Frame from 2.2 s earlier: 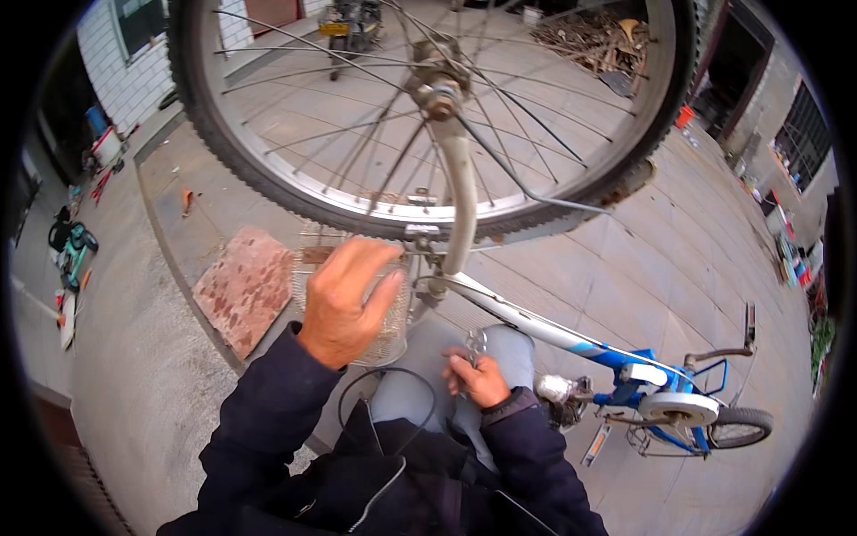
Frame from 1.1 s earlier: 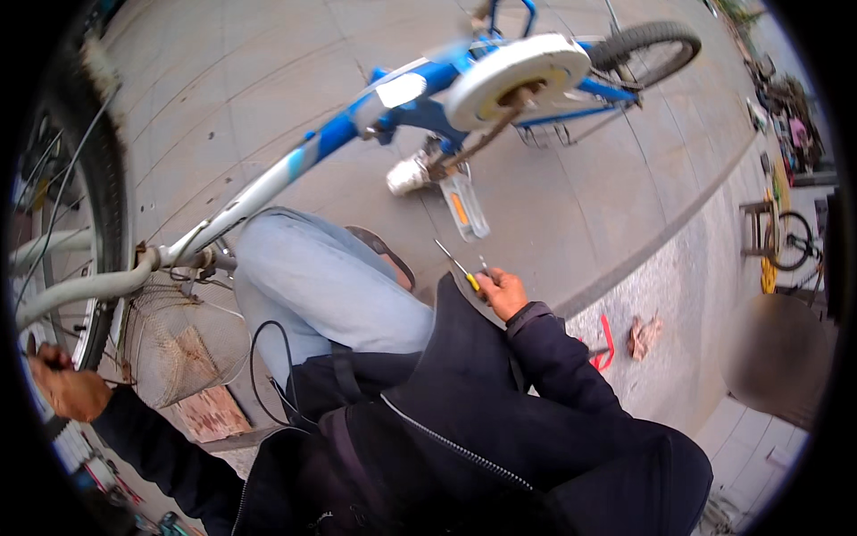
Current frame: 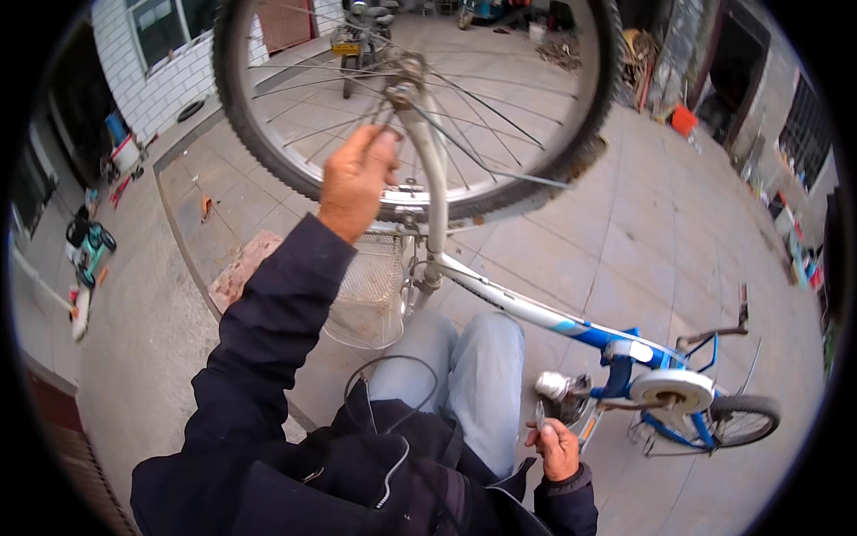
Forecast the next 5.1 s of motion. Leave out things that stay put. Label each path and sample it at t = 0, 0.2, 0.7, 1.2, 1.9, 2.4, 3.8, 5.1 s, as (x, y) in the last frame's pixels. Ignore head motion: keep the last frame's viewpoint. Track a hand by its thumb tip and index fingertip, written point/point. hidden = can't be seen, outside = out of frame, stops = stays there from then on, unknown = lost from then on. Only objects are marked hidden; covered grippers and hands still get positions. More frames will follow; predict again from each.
flat metal multi-hole wrench: (541, 421) (541, 366) (467, 137) (436, 134) (453, 104) (470, 113) (472, 107) (475, 107)
left hand: (390, 135)/(401, 139) (413, 140)/(418, 143) (407, 142)/(409, 155) (408, 142)/(411, 149) (395, 122)/(406, 115) (415, 136)/(420, 133) (483, 188)/(473, 194) (482, 191)/(474, 198)
right hand: (545, 425)/(531, 427) (542, 360)/(539, 370) (468, 143)/(462, 137) (437, 138)/(437, 146) (456, 109)/(469, 99) (470, 129)/(483, 118) (491, 91)/(498, 95) (570, 56)/(521, 46)

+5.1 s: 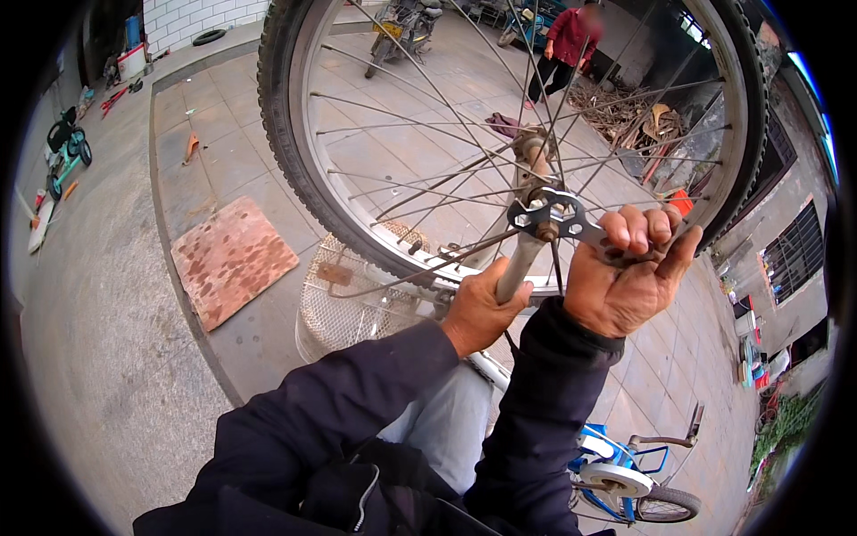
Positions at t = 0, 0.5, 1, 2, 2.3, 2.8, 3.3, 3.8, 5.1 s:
flat metal multi-hole wrench: (589, 233) (593, 233) (590, 233) (599, 244) (594, 241) (580, 248) (584, 244) (576, 237) (567, 233)
right hand: (701, 239)/(679, 216) (706, 228)/(681, 213) (701, 216)/(676, 199) (709, 228)/(688, 209) (708, 224)/(682, 198) (576, 255)/(597, 244) (579, 259)/(589, 249) (560, 249)/(588, 262) (536, 242)/(575, 245)

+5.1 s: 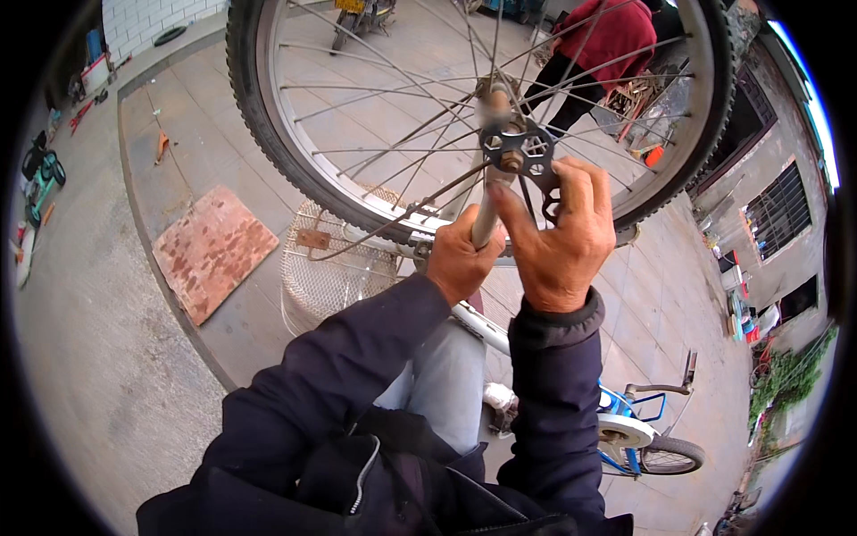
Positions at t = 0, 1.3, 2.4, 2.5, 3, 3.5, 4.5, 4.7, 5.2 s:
flat metal multi-hole wrench: (540, 174) (544, 167) (546, 173) (545, 176) (549, 176) (542, 179) (528, 193) stops
left hand: (503, 232)/(493, 229) (493, 138)/(477, 130) (477, 155)/(453, 164) (475, 156)/(455, 162) (494, 150)/(471, 147) (503, 153)/(487, 144) (510, 142)/(493, 129) (506, 141)/(490, 128) (507, 135)/(493, 130)
right hand: (510, 185)/(549, 185) (597, 181)/(589, 166) (613, 166)/(591, 160) (612, 167)/(588, 162) (607, 179)/(582, 172) (584, 187)/(570, 182) (549, 213)/(543, 210) (551, 208)/(548, 205) (536, 206)/(540, 210)

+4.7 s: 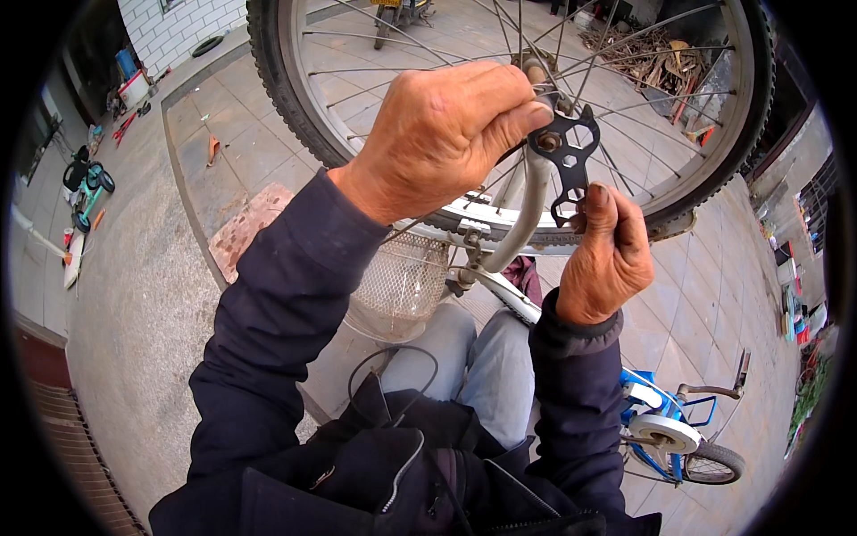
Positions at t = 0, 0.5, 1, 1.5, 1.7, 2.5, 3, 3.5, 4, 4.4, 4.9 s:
flat metal multi-hole wrench: (572, 172) (566, 168) (565, 165) (564, 165) (563, 168) (568, 179) (586, 157) (590, 161) (593, 154) stops
left hand: (537, 118)/(519, 105) (537, 111)/(522, 107) (537, 111)/(523, 117) (537, 114)/(526, 117) (540, 104)/(529, 95) (579, 124)/(548, 115) (547, 107)/(527, 103) (549, 110)/(527, 102) (553, 114)/(527, 105) (547, 105)/(524, 98) (539, 107)/(523, 108)
right hand: (595, 189)/(593, 186) (580, 188)/(585, 192) (527, 196)/(581, 168) (518, 195)/(558, 161) (522, 190)/(566, 155) (539, 190)/(569, 148) (572, 189)/(606, 153) (579, 186)/(607, 160) (601, 169)/(613, 153) (605, 168)/(614, 152) (622, 163)/(628, 160)

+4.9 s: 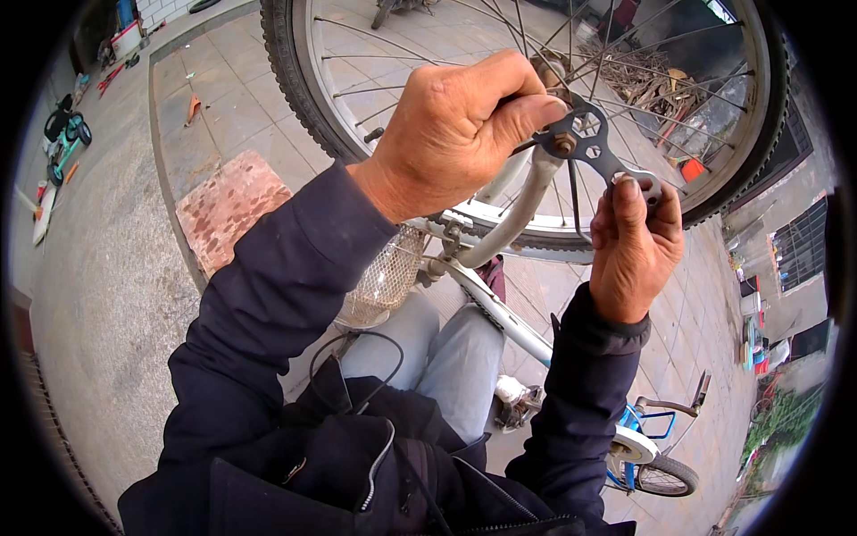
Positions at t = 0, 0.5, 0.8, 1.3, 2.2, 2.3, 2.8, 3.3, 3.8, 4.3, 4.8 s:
flat metal multi-hole wrench: (604, 161) (607, 159) (610, 158) (608, 158) (603, 166) (603, 164) (606, 167) (614, 181) (621, 186) (590, 105) (624, 223)
left hand: (560, 111)/(541, 109) (551, 109)/(534, 110) (547, 112)/(529, 113) (527, 119)/(510, 120) (499, 279)/(496, 235) (513, 296)/(509, 246) (543, 229)/(526, 192) (553, 223)/(531, 220) (555, 231)/(539, 216) (547, 210)/(536, 208) (527, 238)/(511, 208)
right hand: (624, 179)/(628, 177) (639, 180)/(642, 176) (646, 177)/(651, 168) (719, 178)/(663, 144) (740, 199)/(709, 178) (742, 199)/(709, 176) (746, 197)/(710, 177) (741, 190)/(711, 178) (750, 167)/(717, 151) unknown

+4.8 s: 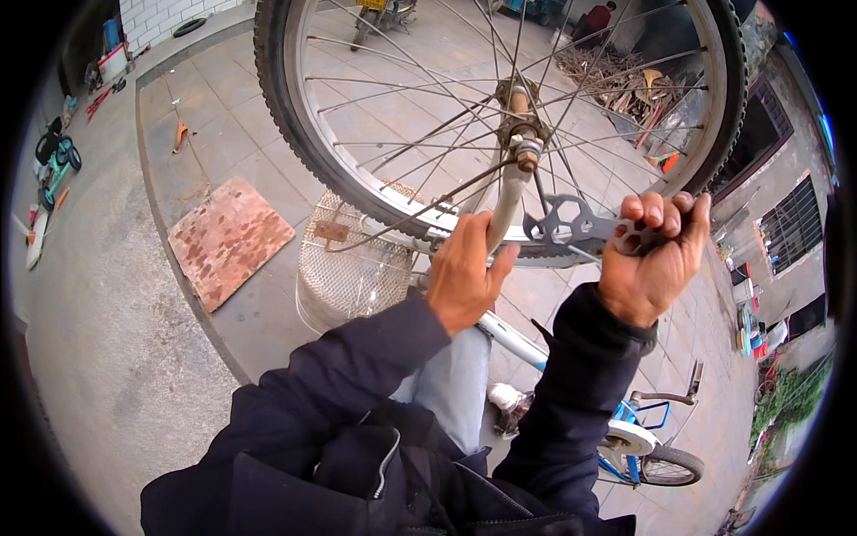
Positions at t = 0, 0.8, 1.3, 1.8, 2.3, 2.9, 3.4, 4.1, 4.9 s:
flat metal multi-hole wrench: (597, 228) (532, 269) (520, 224) (507, 208) (510, 208) (541, 261) (512, 285) (529, 246) (520, 225)
left hand: (510, 249)/(494, 223) (507, 244)/(502, 268) (417, 182)/(420, 189) (437, 203)/(432, 212) (440, 205)/(426, 221) (429, 250)/(413, 231) (461, 273)/(457, 295) (408, 184)/(438, 231) (414, 189)/(434, 234)
right hand: (717, 202)/(687, 207) (510, 285)/(549, 253) (524, 234)/(493, 226) (511, 214)/(477, 207) (515, 216)/(481, 212) (553, 264)/(518, 259) (578, 270)/(551, 249) (534, 264)/(515, 255) (528, 237)/(505, 228)

